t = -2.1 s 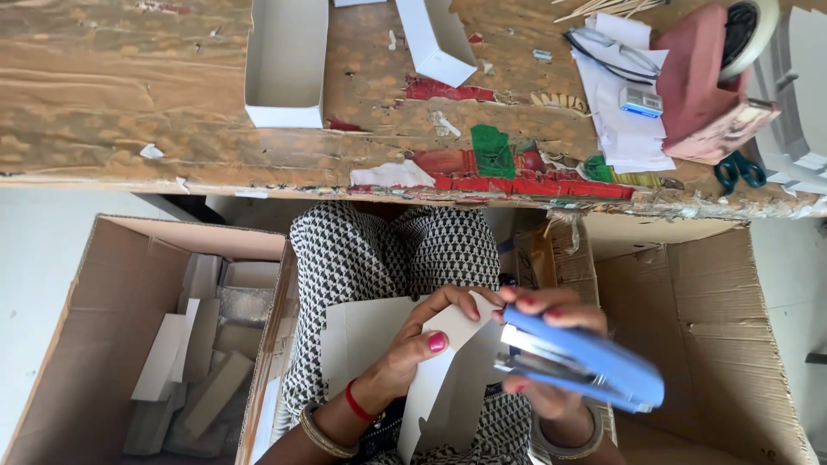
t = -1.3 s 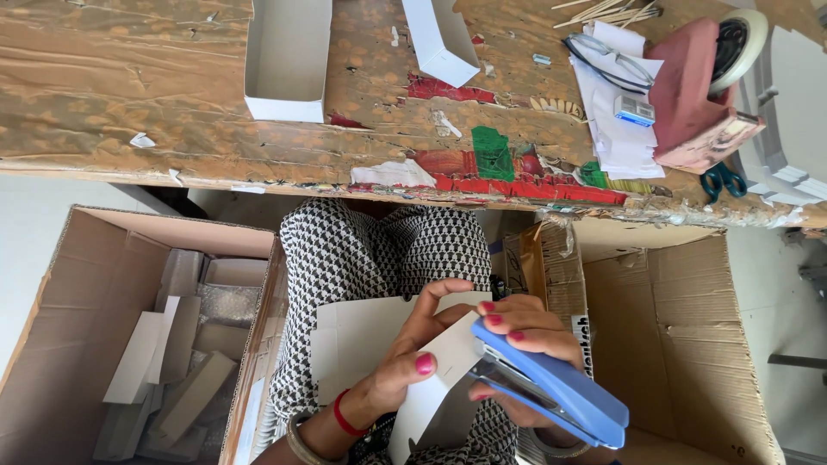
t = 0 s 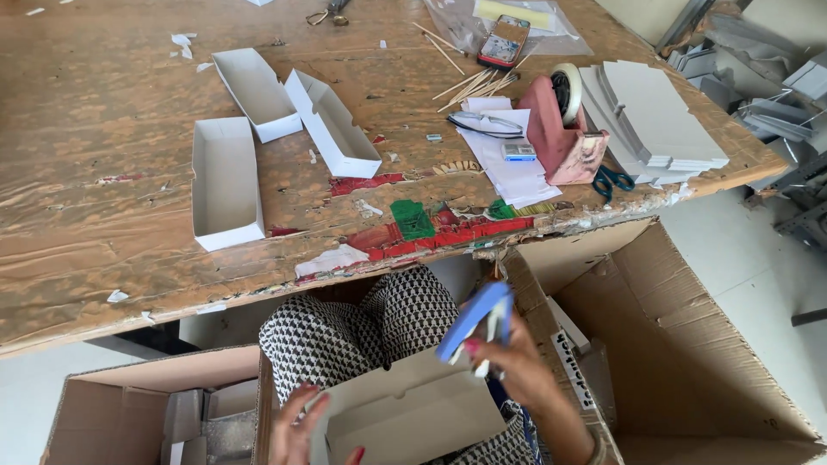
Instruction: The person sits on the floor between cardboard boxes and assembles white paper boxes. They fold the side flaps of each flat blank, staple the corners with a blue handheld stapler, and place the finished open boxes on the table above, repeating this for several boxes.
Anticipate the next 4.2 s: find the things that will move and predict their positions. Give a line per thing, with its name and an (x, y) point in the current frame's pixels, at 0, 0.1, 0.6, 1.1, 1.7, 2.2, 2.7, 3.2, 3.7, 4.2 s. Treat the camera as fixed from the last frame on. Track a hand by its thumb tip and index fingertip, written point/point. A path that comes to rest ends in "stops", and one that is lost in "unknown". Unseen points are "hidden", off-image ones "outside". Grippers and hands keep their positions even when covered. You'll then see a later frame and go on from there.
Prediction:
blue stapler: (476, 325) (428, 377) (499, 332) (521, 340) (493, 357) (444, 418) (443, 421) (441, 421) (441, 412) (407, 365)
small strip of staples: (434, 137) (434, 137) (434, 137) (455, 185) (495, 275) (418, 346) (408, 351) (406, 355) (414, 341) hidden
left hand: (362, 446)/(312, 393) (413, 445)/(416, 412) (509, 407)/(503, 360) (444, 141)/(446, 145) (484, 276)/(493, 267) (407, 352)/(417, 338) (388, 358)/(411, 339) (382, 366)/(411, 344) (394, 360)/(411, 315) (433, 387)/(351, 311)
right hand: (470, 348)/(466, 321) (432, 393)/(418, 369) (517, 310)/(500, 286) (539, 307)/(507, 305) (503, 313)/(471, 328) (427, 362)/(420, 396) (426, 385)/(406, 378) (428, 393)/(404, 380) (427, 364)/(407, 363) (446, 353)/(403, 340)

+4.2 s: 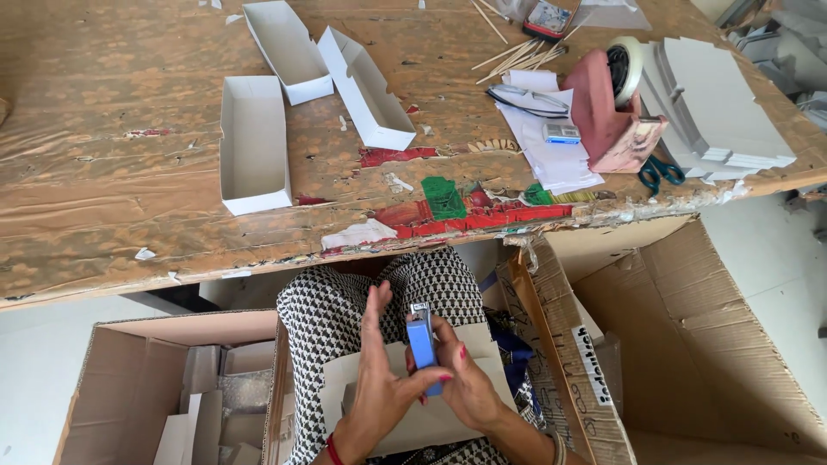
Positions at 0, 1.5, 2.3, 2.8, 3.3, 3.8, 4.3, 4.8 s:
blue stapler: (423, 349) (478, 197) (478, 197) (439, 204) (524, 216) (541, 378) (503, 220) (455, 187)
white paper box: (420, 416) (427, 371) (440, 397) (438, 391) (433, 391) (454, 399) (424, 407) (435, 291)
left hand: (447, 372)/(368, 290) (415, 397)/(365, 310) (394, 357)/(430, 351) (407, 354)/(442, 343) (401, 348)/(435, 326) (443, 382)/(471, 333) (396, 427)/(424, 363) (452, 402)/(387, 360)
right hand: (463, 340)/(419, 323) (450, 402)/(466, 317) (503, 316)/(499, 314) (475, 211)/(423, 196) (540, 224)/(512, 199) (475, 376)/(508, 341) (479, 262)/(497, 177) (457, 277)/(475, 204)

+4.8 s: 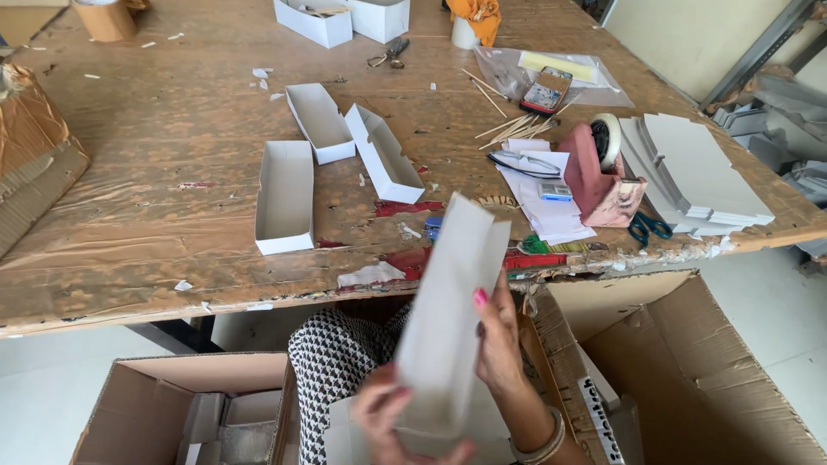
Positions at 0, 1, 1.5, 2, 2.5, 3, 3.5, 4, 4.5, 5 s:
blue stapler: (434, 227) (434, 227) (434, 227) (527, 237) (478, 417) (499, 384) (495, 276) (481, 229) stops
white paper box: (450, 323) (453, 423) (447, 428) (447, 422) (434, 455) (440, 437) (430, 422) (345, 191) stops
stack of flat box blanks: (355, 433) (355, 433) (355, 433) (355, 433) (355, 433) (355, 433) (355, 433) (355, 433) (427, 441) (429, 442)
left hand: (464, 435)/(404, 388) (442, 428)/(434, 423) (421, 420)/(447, 412) (431, 421)/(451, 404) (435, 420)/(462, 393) (426, 408)/(456, 359) (419, 433)/(429, 375) (406, 362)/(416, 353) (404, 435)/(405, 410) (402, 444)/(412, 425)
right hand: (469, 312)/(486, 251) (501, 385)/(482, 399) (467, 343)/(468, 343) (532, 246)/(516, 225) (440, 456)/(464, 402) (465, 415)/(491, 366) (484, 309)/(486, 256) (476, 335)/(472, 325) (450, 420)/(440, 406) (453, 416)/(447, 421)

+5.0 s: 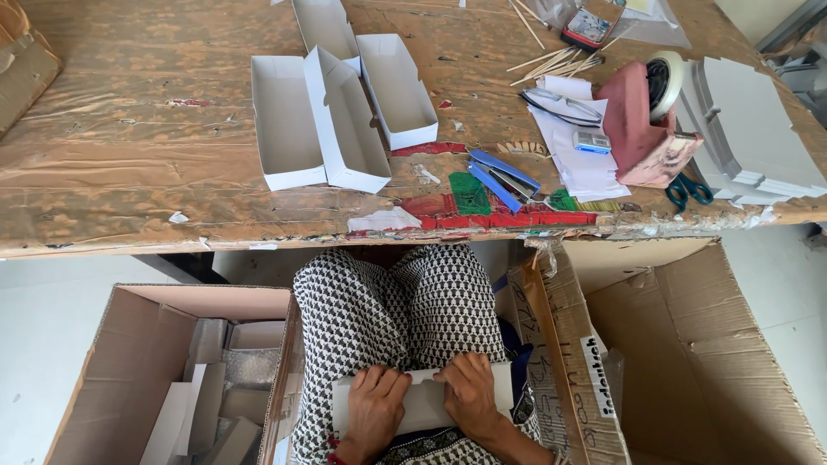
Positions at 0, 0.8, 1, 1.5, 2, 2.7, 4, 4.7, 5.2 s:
white paper box: hidden hidden hidden hidden hidden hidden hidden (417, 402) (359, 373)
stack of flat box blanks: (424, 400) (425, 414) (423, 418) (426, 414) (454, 347) (415, 431) (419, 399) (417, 404) (464, 371)
left hand: (395, 396)/(407, 381) (383, 426)/(389, 379) (406, 441)/(404, 417) (395, 410)/(396, 397) (404, 366)/(427, 345) (423, 408)/(408, 407) (425, 432)/(401, 380) (408, 389)/(407, 387) (340, 371)/(340, 361)
right hand: (448, 374)/(442, 379) (464, 420)/(451, 393) (467, 408)/(452, 391) (461, 406)/(456, 395) (504, 358)/(578, 304) (445, 407)/(442, 403) (432, 429)/(435, 377) (438, 383)/(463, 393) (446, 427)/(419, 384)

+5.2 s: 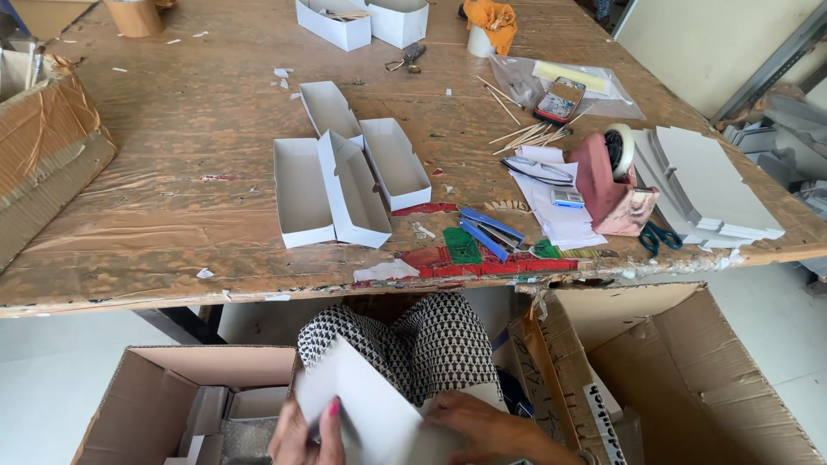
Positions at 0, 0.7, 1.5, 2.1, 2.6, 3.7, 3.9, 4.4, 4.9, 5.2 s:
blue stapler: (490, 232) (490, 232) (490, 232) (490, 232) (490, 232) (490, 232) (490, 232) (490, 232) (490, 232) (469, 220)
white paper box: (362, 407) (441, 374) (463, 432) (446, 434) (453, 432) (450, 433) (449, 432) (450, 432) (450, 431) (459, 426)
stack of flat box blanks: (465, 411) (366, 442) stops
left hand: (344, 406)/(344, 396) (438, 384)/(424, 330) (453, 448)/(442, 435) (413, 449)/(448, 433) (417, 441)/(449, 429) (419, 442)/(450, 433) (418, 443)/(450, 432) (420, 443)/(452, 432) (417, 441)/(451, 431) (429, 441)/(459, 425)
right hand: outside/(422, 424) (452, 393)/(460, 342) (523, 406)/(500, 417) (484, 405)/(488, 398) outside/(487, 418) (482, 450)/(482, 421) (486, 463)/(475, 420) unknown

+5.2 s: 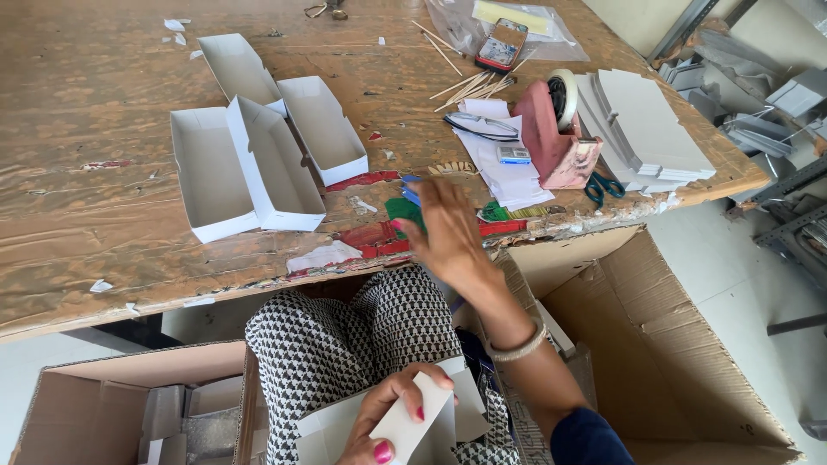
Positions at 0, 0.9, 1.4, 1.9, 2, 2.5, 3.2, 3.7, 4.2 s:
blue stapler: (412, 191) (510, 293) (481, 432) (503, 409) (501, 410) (428, 216) stops
white paper box: (416, 420) (410, 414) (412, 432) (417, 424) (418, 426) (362, 433) (392, 379) (431, 407) (414, 425)
left hand: (384, 444)/(417, 417) (389, 407)/(417, 381) (410, 417)/(444, 376) (404, 430)/(421, 341) (403, 431)/(422, 344) (350, 443)/(344, 376) (399, 393)/(366, 339) (411, 432)/(414, 415) (389, 428)/(412, 404)
right hand: (401, 227)/(417, 188) (486, 327)/(481, 271) (416, 460)/(443, 412) (436, 420)/(465, 376) (437, 414)/(462, 379) (439, 247)/(436, 196) (417, 386)/(415, 328) (476, 378)/(452, 399) (445, 362)/(445, 373)

